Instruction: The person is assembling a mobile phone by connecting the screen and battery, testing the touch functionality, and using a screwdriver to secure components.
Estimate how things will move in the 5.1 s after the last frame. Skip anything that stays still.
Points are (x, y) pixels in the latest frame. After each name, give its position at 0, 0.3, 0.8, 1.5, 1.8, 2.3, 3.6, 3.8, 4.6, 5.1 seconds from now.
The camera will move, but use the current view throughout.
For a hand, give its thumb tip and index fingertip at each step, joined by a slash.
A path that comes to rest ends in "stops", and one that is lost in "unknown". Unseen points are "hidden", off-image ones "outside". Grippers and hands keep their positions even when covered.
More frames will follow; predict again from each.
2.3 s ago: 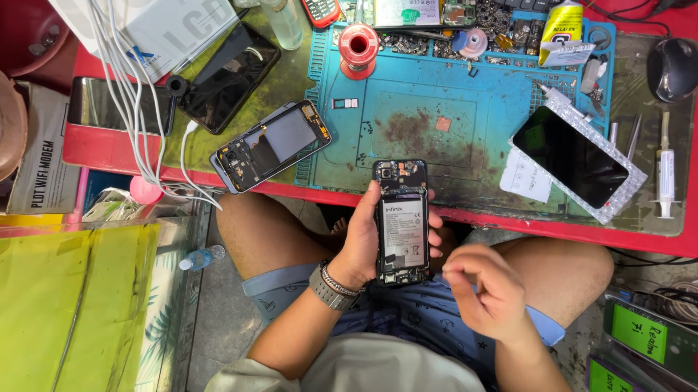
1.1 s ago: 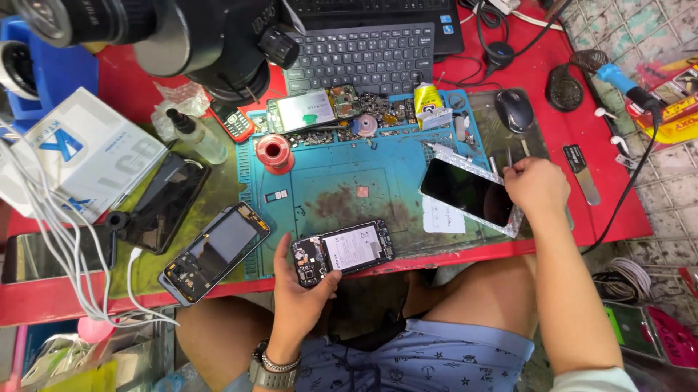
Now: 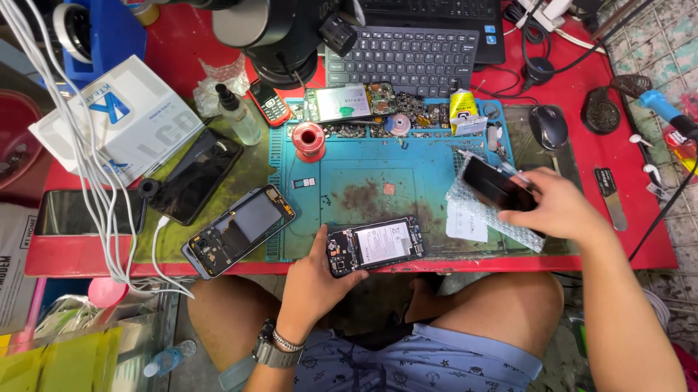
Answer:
black replacement phone screen: (498, 188) (592, 192) (573, 202) (591, 216) (492, 198) (510, 204) stops
metal tweezers: (520, 182) hidden hidden hidden (502, 192) hidden (433, 270) (433, 269) (423, 270) (421, 271)
left hand: (363, 274)/(321, 225) (360, 275)/(321, 224) (360, 280)/(330, 231) (360, 278)/(328, 228) (360, 277)/(327, 228) (359, 277)/(326, 229) (407, 259)/(394, 224) stops
right hand: (507, 217)/(515, 190) (630, 207)/(559, 167) (614, 213)/(553, 175) (584, 237)/(591, 197) (491, 227)/(510, 185) (491, 237)/(481, 228) (443, 286)/(441, 283) (443, 283)/(440, 281) (427, 288)/(427, 283) (429, 292)/(430, 288)

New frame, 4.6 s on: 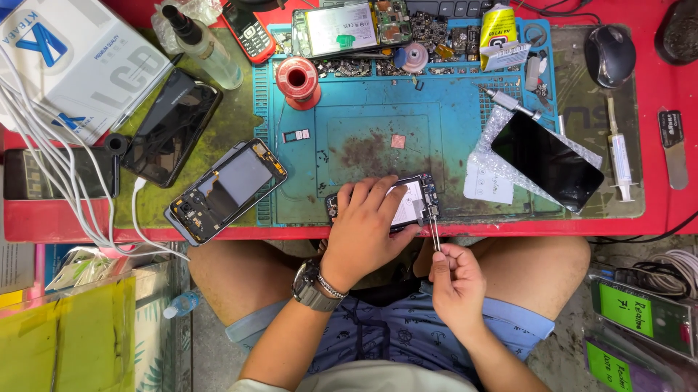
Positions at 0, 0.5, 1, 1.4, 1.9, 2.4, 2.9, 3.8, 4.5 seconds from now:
metal tweezers: (435, 236) (434, 239) (436, 235) (433, 234) (450, 238) (440, 238) (446, 244) (441, 241) (433, 234)
left hand: (416, 226)/(402, 190) (416, 228)/(401, 189) (416, 228)/(402, 190) (417, 216)/(424, 208) (421, 209)/(426, 212) (415, 213)/(433, 215) (434, 215)/(429, 214) (437, 210)/(439, 204) (427, 234)/(420, 177)
right hand: (439, 256)/(439, 249) (441, 262)/(442, 256) (444, 257)/(445, 251) (441, 253)/(436, 250) (460, 257)/(453, 258) (450, 258)/(445, 254) (452, 258)/(447, 262) (441, 248)/(438, 250) (432, 241)/(434, 251)

